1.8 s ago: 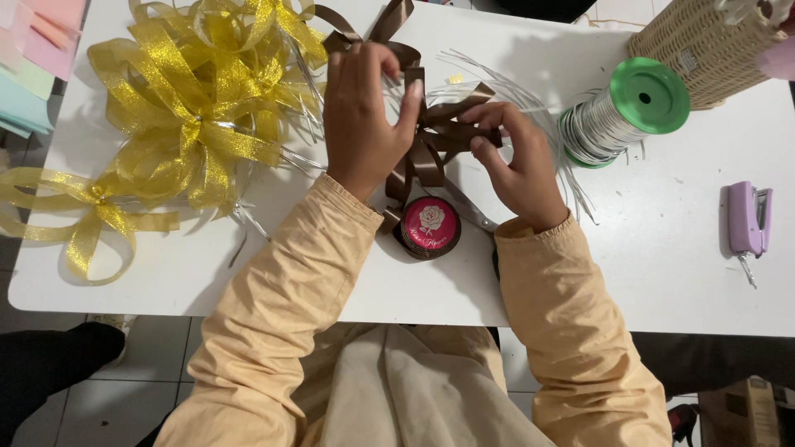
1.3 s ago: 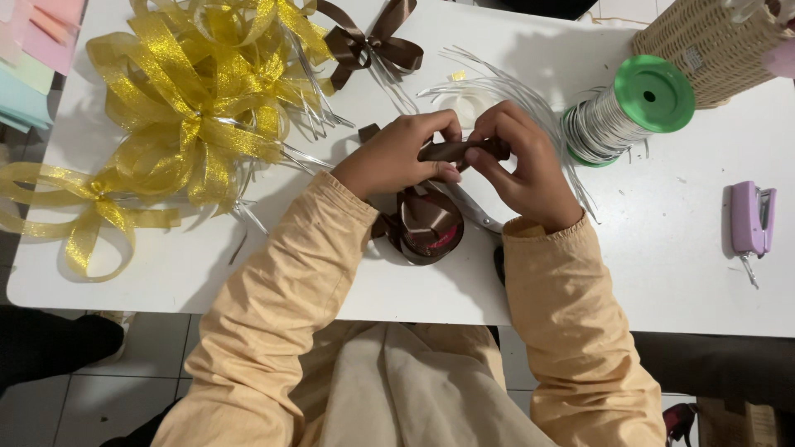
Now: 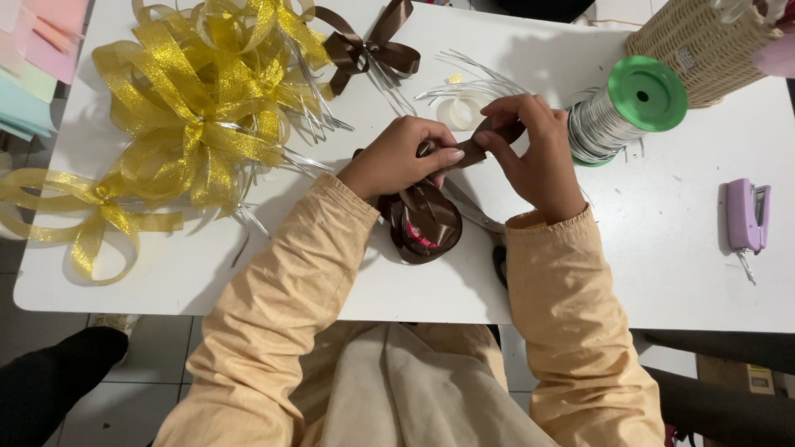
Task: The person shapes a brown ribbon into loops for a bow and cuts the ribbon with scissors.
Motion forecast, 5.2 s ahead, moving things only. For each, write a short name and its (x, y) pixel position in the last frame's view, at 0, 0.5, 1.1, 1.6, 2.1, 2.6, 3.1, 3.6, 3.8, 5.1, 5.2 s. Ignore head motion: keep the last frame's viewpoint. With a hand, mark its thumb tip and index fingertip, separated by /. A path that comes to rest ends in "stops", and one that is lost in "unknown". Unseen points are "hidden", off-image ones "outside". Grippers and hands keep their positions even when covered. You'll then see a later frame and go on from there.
brown ribbon bow with wire tie: (435, 178) (431, 155) (418, 143) (423, 152) (426, 171) (425, 175) (423, 175) (399, 166) (346, 159) (494, 73) (497, 80)
black-handled scissors: (492, 228) (492, 228) (501, 238) (506, 231) (498, 212) (494, 210) (501, 212) (527, 222) (499, 228) (468, 215) (468, 215)
left hand: (459, 154)/(458, 161) (447, 124)/(450, 137) (435, 100)/(433, 120) (450, 113)/(451, 130) (465, 140)/(463, 155) (468, 145)/(465, 156) (467, 143)/(466, 155) (434, 106)/(421, 129) (381, 97)/(388, 118) (422, 81)/(408, 42) (423, 83)/(409, 48)
right hand: (478, 134)/(486, 112) (522, 222)/(523, 208) (521, 280)/(541, 264) (519, 270)/(488, 252) (507, 252)/(476, 222) (506, 255)/(482, 239) (503, 256)/(494, 252) (513, 259)/(561, 255) (506, 263)/(546, 246) (490, 81)/(490, 89) (503, 91)/(511, 113)

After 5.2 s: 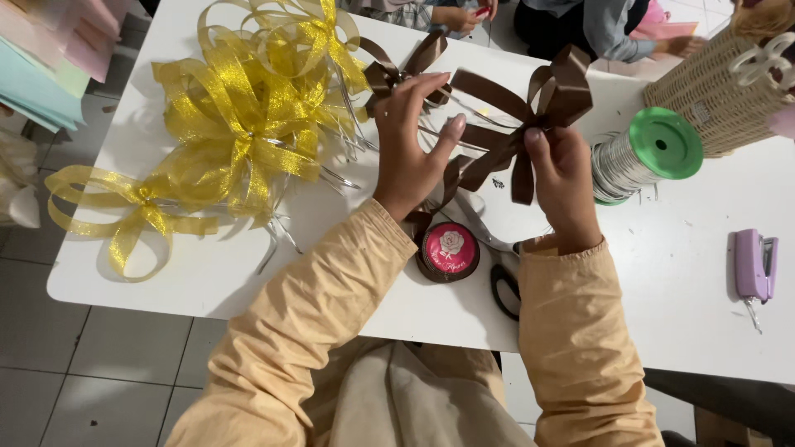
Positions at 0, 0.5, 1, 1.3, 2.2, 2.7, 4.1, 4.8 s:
brown ribbon bow with wire tie: (528, 122) (550, 136) (518, 182) (523, 160) (505, 119) (512, 136) (467, 137) (467, 139)
left hand: (462, 121)/(451, 88) (470, 132)/(454, 137) (492, 195)/(492, 191) (488, 178)/(487, 183) (473, 135)/(489, 125) (465, 150)/(469, 128) (470, 126)/(459, 135) (471, 130)/(450, 142)
right hand: (533, 132)/(539, 152) (552, 136)/(548, 137) (517, 185)/(522, 188) (557, 137)/(538, 145) (532, 146)/(502, 117) (544, 152)/(531, 144) (498, 152)/(510, 145) (476, 166)/(484, 136)

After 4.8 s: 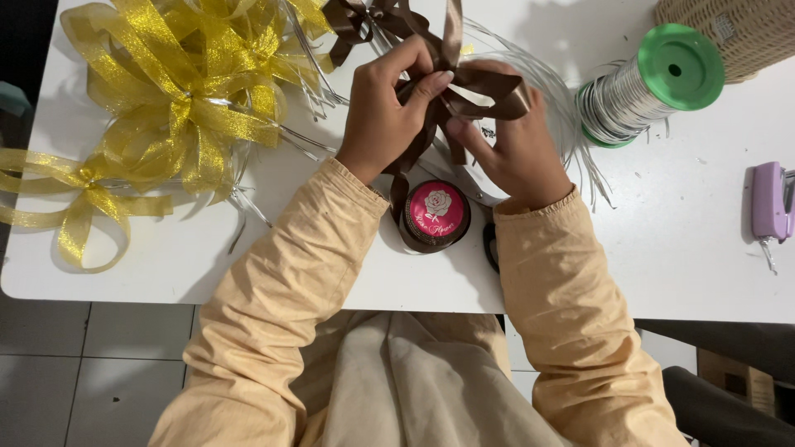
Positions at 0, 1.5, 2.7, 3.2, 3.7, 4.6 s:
brown ribbon bow with wire tie: (445, 81) (488, 86) (435, 90) (457, 90) (460, 106) (447, 78)
left hand: (448, 69)/(424, 86) (407, 64)/(411, 62) (435, 60)/(416, 86) (462, 89)/(450, 85) (462, 153)/(472, 90) (452, 80)/(424, 65)
right hand: (459, 114)/(465, 76) (514, 99)/(501, 96) (473, 92)/(468, 99) (489, 105)/(481, 117) (513, 111)/(499, 105) (477, 102)/(479, 76)

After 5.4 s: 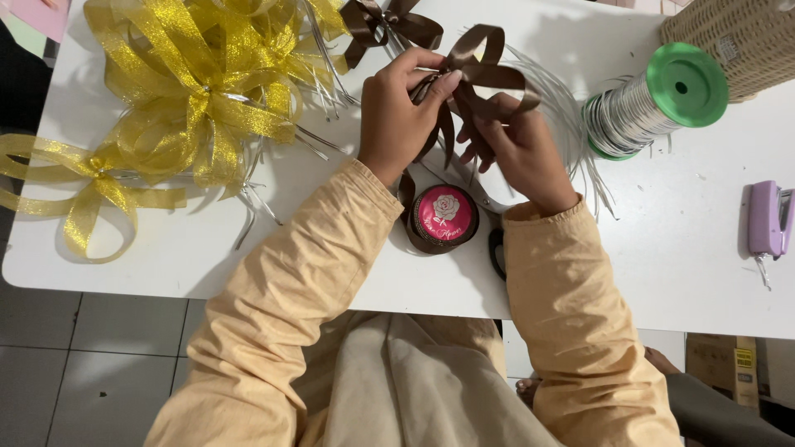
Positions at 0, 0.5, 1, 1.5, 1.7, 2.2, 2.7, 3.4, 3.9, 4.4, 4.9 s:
brown ribbon bow with wire tie: (457, 77) (429, 60) (434, 59) (432, 55) (445, 65) (452, 75) (518, 10) outside outside stops
loose length of brown satin ribbon: (406, 150) (406, 150) (406, 150) (406, 150) (406, 150) (406, 150) (406, 150) (406, 150) (412, 142) (473, 94) (503, 88)
left hand: (460, 73)/(443, 66) (427, 42)/(407, 44) (437, 54)/(412, 47) (436, 50)/(409, 44) (446, 58)/(422, 54) (450, 66)/(419, 38) outside/(334, 1) (389, 23)/(385, 42) (391, 141)/(380, 117) (458, 110)/(453, 114) (450, 111)/(470, 110)
right hand: (474, 113)/(468, 128) (474, 122)/(477, 107) (457, 118)/(455, 123) (463, 113)/(457, 124) (471, 108)/(466, 84) (489, 106)/(480, 109) (540, 62)/(535, 46) (422, 38)/(423, 30) (435, 141)/(442, 125) (450, 130)/(491, 71) (541, 77)/(532, 80)

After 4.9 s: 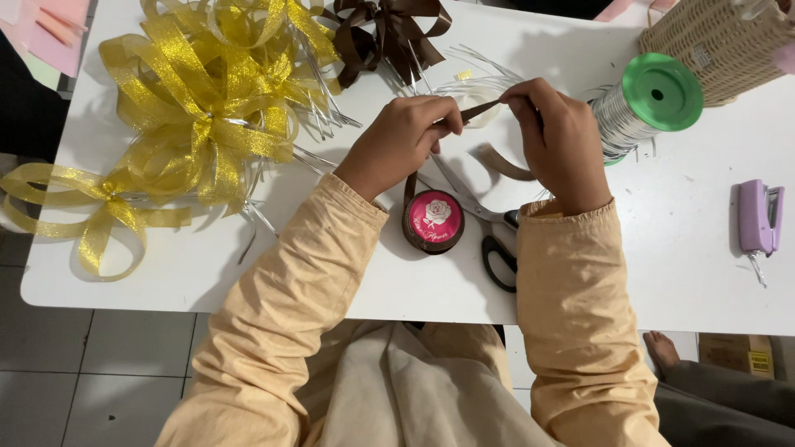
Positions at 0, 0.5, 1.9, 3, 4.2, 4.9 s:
brown ribbon spool with pink rose label: (434, 220) (414, 198) (422, 196) stops
loose length of brown satin ribbon: (478, 110) (454, 73) (459, 85) (365, 70) (456, 113) (474, 109)
left hand: (434, 132)/(452, 131) (404, 89)/(424, 60) (481, 125)/(456, 71) (365, 47)/(335, 8) (456, 119)/(460, 68) (462, 104)/(467, 104)
right hand: (517, 98)/(509, 100) (489, 114)/(498, 116) (488, 105)/(506, 112) (452, 233)/(424, 220) (458, 123)/(474, 117) (474, 116)/(498, 88)

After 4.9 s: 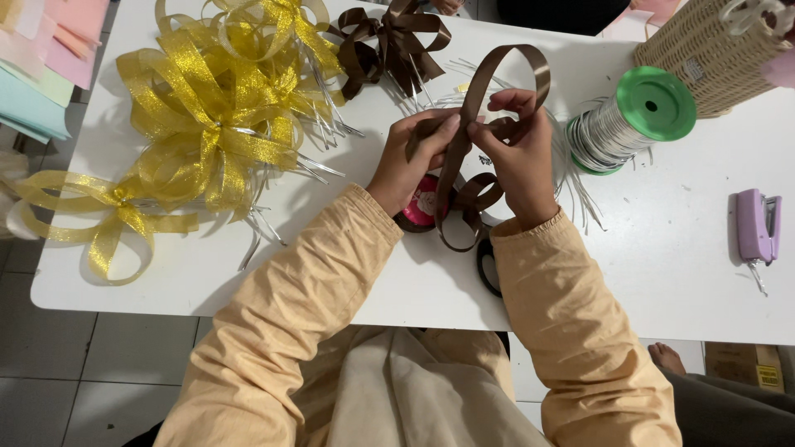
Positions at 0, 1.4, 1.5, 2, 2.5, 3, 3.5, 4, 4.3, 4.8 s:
loose length of brown satin ribbon: (470, 118) (469, 127) (469, 126) (466, 134) (469, 128) (458, 130) (471, 136) (465, 120) (470, 122) (466, 129)
left hand: (459, 114)/(465, 114) (468, 134)/(469, 125) (468, 134)/(472, 129) (444, 112)/(459, 125) (471, 135)/(464, 127) (451, 128)/(450, 124) (466, 140)/(465, 139) (457, 124)/(456, 108) (461, 122)/(457, 94) (456, 133)/(439, 74)
right hand: (472, 125)/(494, 99) (474, 124)/(496, 106) (473, 126)/(494, 108) (469, 133)/(491, 109) (469, 134)/(491, 106) (530, 99)/(511, 94) (559, 89)/(565, 103) (564, 84)/(557, 101) (476, 119)/(503, 115) (467, 133)/(475, 121)

